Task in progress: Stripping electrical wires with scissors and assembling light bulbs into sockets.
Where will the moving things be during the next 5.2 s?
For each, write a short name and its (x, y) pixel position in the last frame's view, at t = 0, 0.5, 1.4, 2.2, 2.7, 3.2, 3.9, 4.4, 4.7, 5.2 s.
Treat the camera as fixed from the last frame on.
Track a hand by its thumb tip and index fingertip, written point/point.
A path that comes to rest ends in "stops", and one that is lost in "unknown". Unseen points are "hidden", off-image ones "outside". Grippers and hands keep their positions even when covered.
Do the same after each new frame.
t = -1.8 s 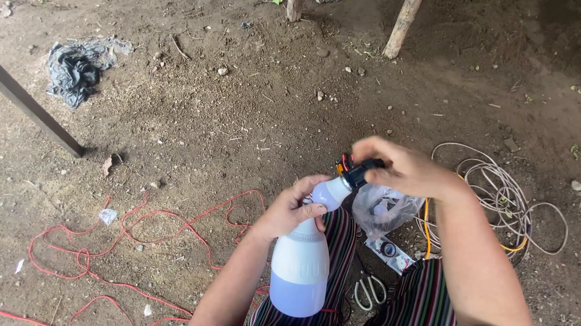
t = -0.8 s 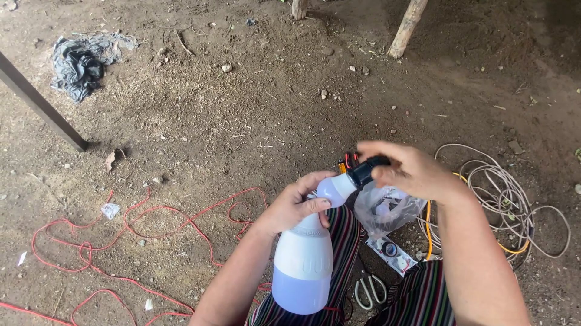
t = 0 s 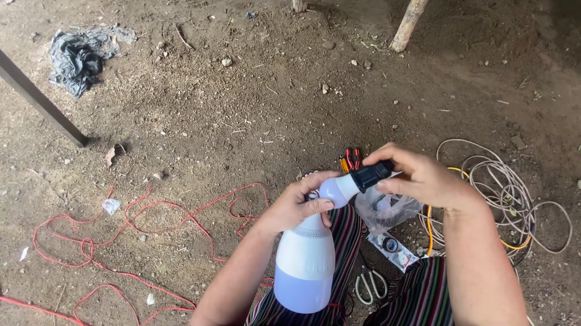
large white LED bulb: (305, 263) (281, 225) (310, 234) (294, 281) (294, 278) (291, 267) (317, 258) (285, 272) (283, 275) (309, 270)
small white LED bulb: (338, 190) (296, 151) (316, 146) (328, 157) (328, 176) (320, 188) (315, 180) (325, 195) (326, 198) (318, 187)
black bulb socket: (370, 175) (297, 118) (331, 116) (326, 120) (323, 139) (323, 155) (326, 151) (332, 161) (334, 162) (330, 158)
left hand: (330, 206)/(335, 176) (271, 148)/(312, 149) (297, 166)/(313, 158) (308, 206)/(341, 205) (303, 202)/(340, 201) (298, 187)/(327, 183) (314, 187)/(316, 170) (304, 190)/(330, 198) (301, 189)/(334, 197) (315, 197)/(318, 176)
right hand: (383, 186)/(370, 162) (370, 131)/(349, 111) (327, 121)/(326, 126) (338, 117)/(308, 122) (337, 136)/(309, 118) (338, 158)/(310, 132) (320, 163)/(325, 151) (344, 172)/(317, 147) (346, 172)/(318, 140) (333, 173)/(327, 136)

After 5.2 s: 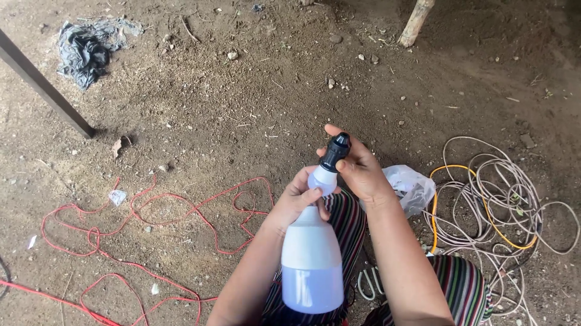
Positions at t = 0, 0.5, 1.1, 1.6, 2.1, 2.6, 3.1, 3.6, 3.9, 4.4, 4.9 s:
large white LED bulb: (311, 262) (327, 255) (311, 260) (313, 263) (314, 253) (301, 163) (306, 158) (294, 202) (303, 244) (332, 248) (325, 242)
small white LED bulb: (322, 180) (321, 173) (330, 175) (349, 146) (345, 159) (386, 185) (361, 218) (366, 177) (353, 162) (349, 167) (341, 162)
black bulb socket: (335, 151) (333, 142) (344, 142) (374, 120) (364, 132) (405, 158) (369, 179) (384, 152) (383, 144) (376, 150) (351, 132)
left hand: (320, 190)/(322, 169) (325, 185)/(318, 168) (325, 176)/(328, 191) (324, 190)/(343, 184) (311, 178)/(334, 180) (271, 145)/(293, 148) (269, 143)/(285, 147) (281, 147)/(290, 152) (316, 177)/(334, 165) (341, 173)/(347, 161) (318, 152)/(352, 164)
right hand: (337, 167)/(333, 129) (328, 149)/(328, 132) (347, 153)/(327, 146) (378, 125)/(359, 119) (368, 134)/(350, 133) (415, 162)/(392, 158) (383, 187)/(350, 173) (393, 153)/(374, 144) (377, 146)/(376, 131) (380, 148)/(372, 134) (390, 143)/(378, 133)

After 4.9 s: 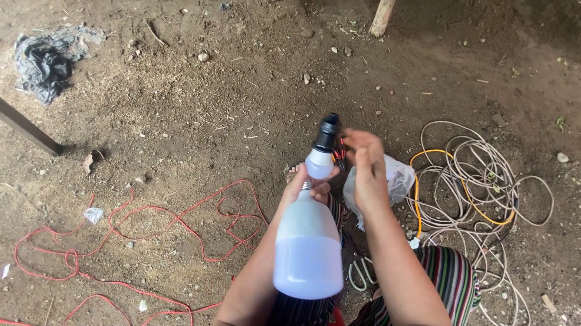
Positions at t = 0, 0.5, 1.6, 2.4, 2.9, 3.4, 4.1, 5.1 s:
large white LED bulb: (308, 246) (288, 238) (296, 242) (314, 266) (315, 272) (318, 271) (301, 267) (286, 259)
small white LED bulb: (319, 164) (299, 159) (302, 161) (328, 181) (344, 191) (349, 194) (350, 197) (347, 199)
black bulb socket: (327, 132) (297, 128) (309, 129) (347, 154) (373, 172) (380, 178) (381, 179) (414, 169)
left hand: (294, 155)/(330, 165) (277, 155)/(317, 159) (286, 163)/(302, 145) (316, 180)/(327, 168) (331, 188)/(344, 180) (337, 190)/(349, 187) (339, 187)/(353, 194) (329, 186)/(348, 213)
right hand: (364, 143)/(353, 132) (315, 153)/(299, 140) (325, 154)/(333, 128) (339, 158)/(344, 152) (372, 163)/(374, 162) (397, 170)/(388, 138) (394, 191)/(393, 191) (422, 181)/(415, 167)

